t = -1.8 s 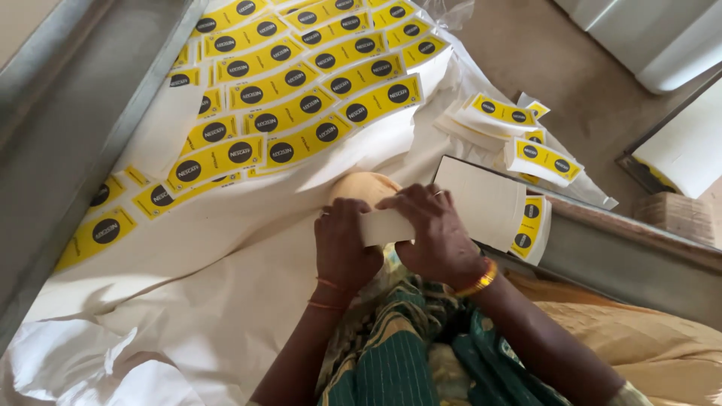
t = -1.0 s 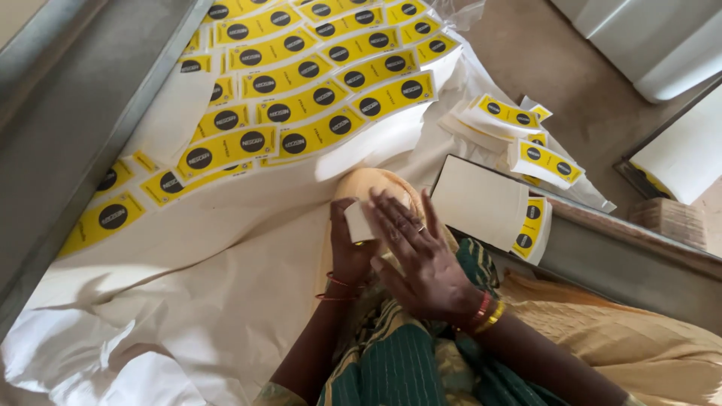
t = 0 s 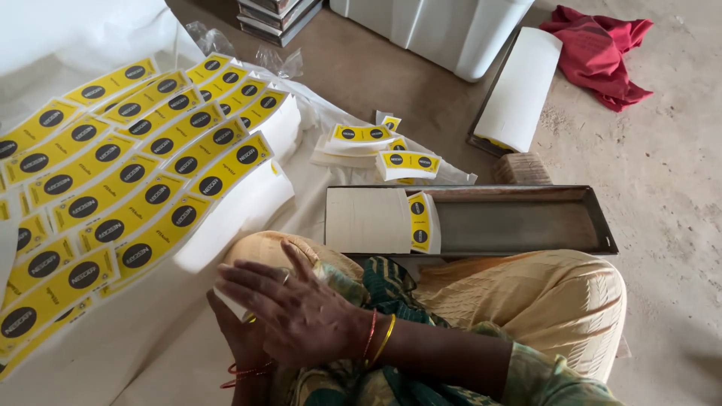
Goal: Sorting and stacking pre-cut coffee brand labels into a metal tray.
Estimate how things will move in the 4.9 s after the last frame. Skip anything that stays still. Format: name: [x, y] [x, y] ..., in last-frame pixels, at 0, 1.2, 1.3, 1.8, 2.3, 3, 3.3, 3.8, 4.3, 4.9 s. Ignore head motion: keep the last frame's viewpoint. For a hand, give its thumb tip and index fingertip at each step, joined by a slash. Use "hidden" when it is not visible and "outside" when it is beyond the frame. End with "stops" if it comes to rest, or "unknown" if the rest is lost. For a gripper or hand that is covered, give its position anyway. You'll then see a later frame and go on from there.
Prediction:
thick stack of yellow coffee labels: [235, 304] [462, 188] [515, 177] [528, 173] [518, 179] [467, 207] [443, 205] [431, 217] stops
left hand: [244, 304]/[227, 283] [402, 232]/[415, 199] [417, 232]/[435, 213] [437, 210]/[447, 204] [440, 207]/[455, 200] [432, 205]/[426, 194] [425, 199]/[423, 183] [432, 189]/[424, 179] [445, 196]/[430, 180] [440, 203]/[430, 185]
right hand: [267, 327]/[228, 278] [471, 212]/[476, 196] [517, 192]/[519, 198] [531, 182]/[535, 198] [522, 187]/[528, 200] [475, 214]/[489, 213] [449, 221]/[468, 216] [431, 231]/[449, 226] [426, 234]/[444, 229] [422, 237]/[441, 226]

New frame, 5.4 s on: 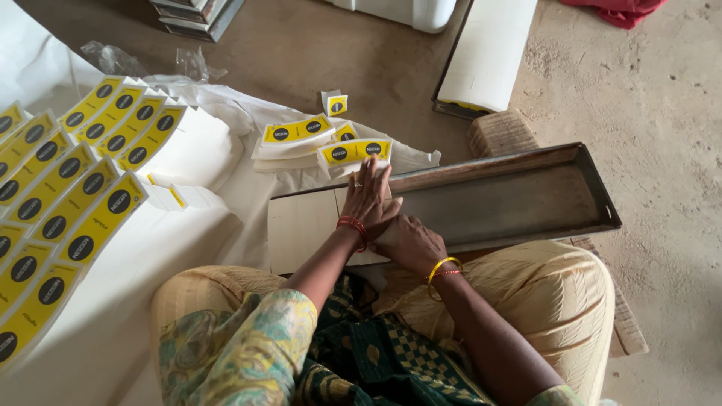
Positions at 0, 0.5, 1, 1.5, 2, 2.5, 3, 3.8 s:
stack of yellow coffee labels: [355, 155] [355, 155] [355, 155] [355, 155] [355, 155] [355, 155] [355, 155] [367, 146]
left hand: [399, 201]/[384, 163] [393, 202]/[374, 164] [393, 202]/[376, 165] [394, 201]/[383, 170] [393, 203]/[378, 175] [394, 203]/[379, 175] [360, 181]/[340, 164] [343, 154]/[336, 149]
right hand: [366, 249]/[387, 228] [368, 250]/[395, 224] [368, 251]/[395, 224] [367, 251]/[393, 223] [369, 251]/[392, 223] [369, 254]/[396, 225] [391, 226]/[409, 198] [406, 174]/[434, 143]

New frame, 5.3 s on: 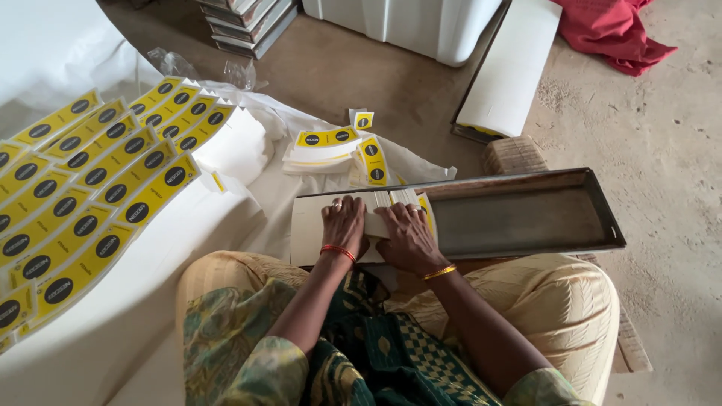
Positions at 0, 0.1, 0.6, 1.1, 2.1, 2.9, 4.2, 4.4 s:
stack of yellow coffee labels: [395, 209] [396, 209] [485, 171] [492, 191] [484, 195] [481, 198] [430, 202] [427, 203]
left hand: [355, 220]/[358, 209] [359, 220]/[362, 204] [440, 222]/[444, 216] [459, 240]/[450, 227] [453, 238]/[450, 226] [425, 204]/[452, 189] [412, 194]/[407, 188] [407, 196]/[403, 185]
right hand: [383, 242]/[377, 210] [380, 238]/[382, 210] [484, 191]/[505, 177] [496, 204]/[511, 196] [486, 206]/[503, 199] [481, 208]/[500, 204] [428, 213]/[453, 214] [419, 213]/[447, 215]

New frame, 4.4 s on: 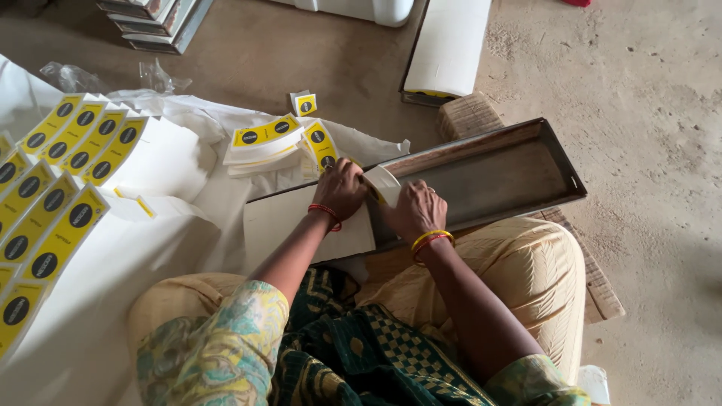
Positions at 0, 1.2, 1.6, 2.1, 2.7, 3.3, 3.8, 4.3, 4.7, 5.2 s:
stack of yellow coffee labels: [382, 188] [379, 212] [384, 211] [380, 211] [375, 212] [379, 214] [373, 209] [367, 215] stops
thin stack of yellow coffee labels: [322, 148] [322, 148] [322, 148] [322, 148] [322, 148] [322, 148] [322, 148] [318, 162] stops
left hand: [362, 183]/[357, 172] [386, 175]/[377, 167] [390, 188]/[379, 168] [392, 185]/[361, 156] [368, 197]/[334, 168] [322, 202]/[289, 183] [265, 191]/[255, 185] [263, 178]/[259, 177] stops
right hand: [374, 202]/[404, 198] [367, 225]/[396, 214] [367, 228]/[394, 212] [371, 238]/[396, 216] [369, 242]/[388, 218] [372, 245]/[388, 219] [371, 224]/[393, 209] [320, 171]/[338, 169] [311, 176]/[326, 175] [315, 178]/[323, 177]

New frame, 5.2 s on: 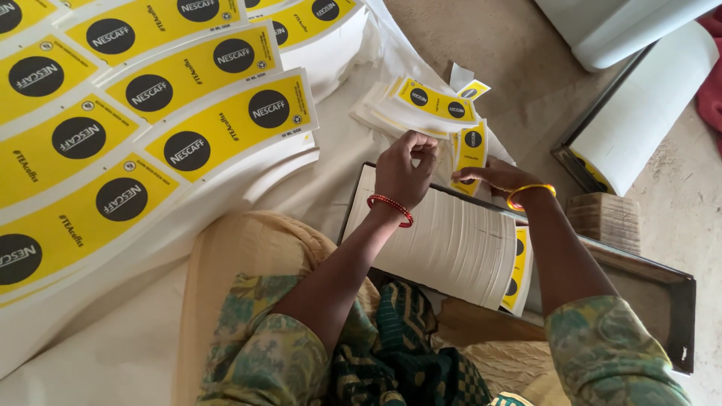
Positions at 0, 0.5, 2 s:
thin stack of yellow coffee labels: [469, 158] [491, 150] [262, 362]
left hand: [433, 151]/[431, 143] [433, 150]/[430, 145] [239, 387]/[202, 350]
right hand: [456, 175]/[456, 175] [484, 169]/[486, 157] outside/[257, 348]

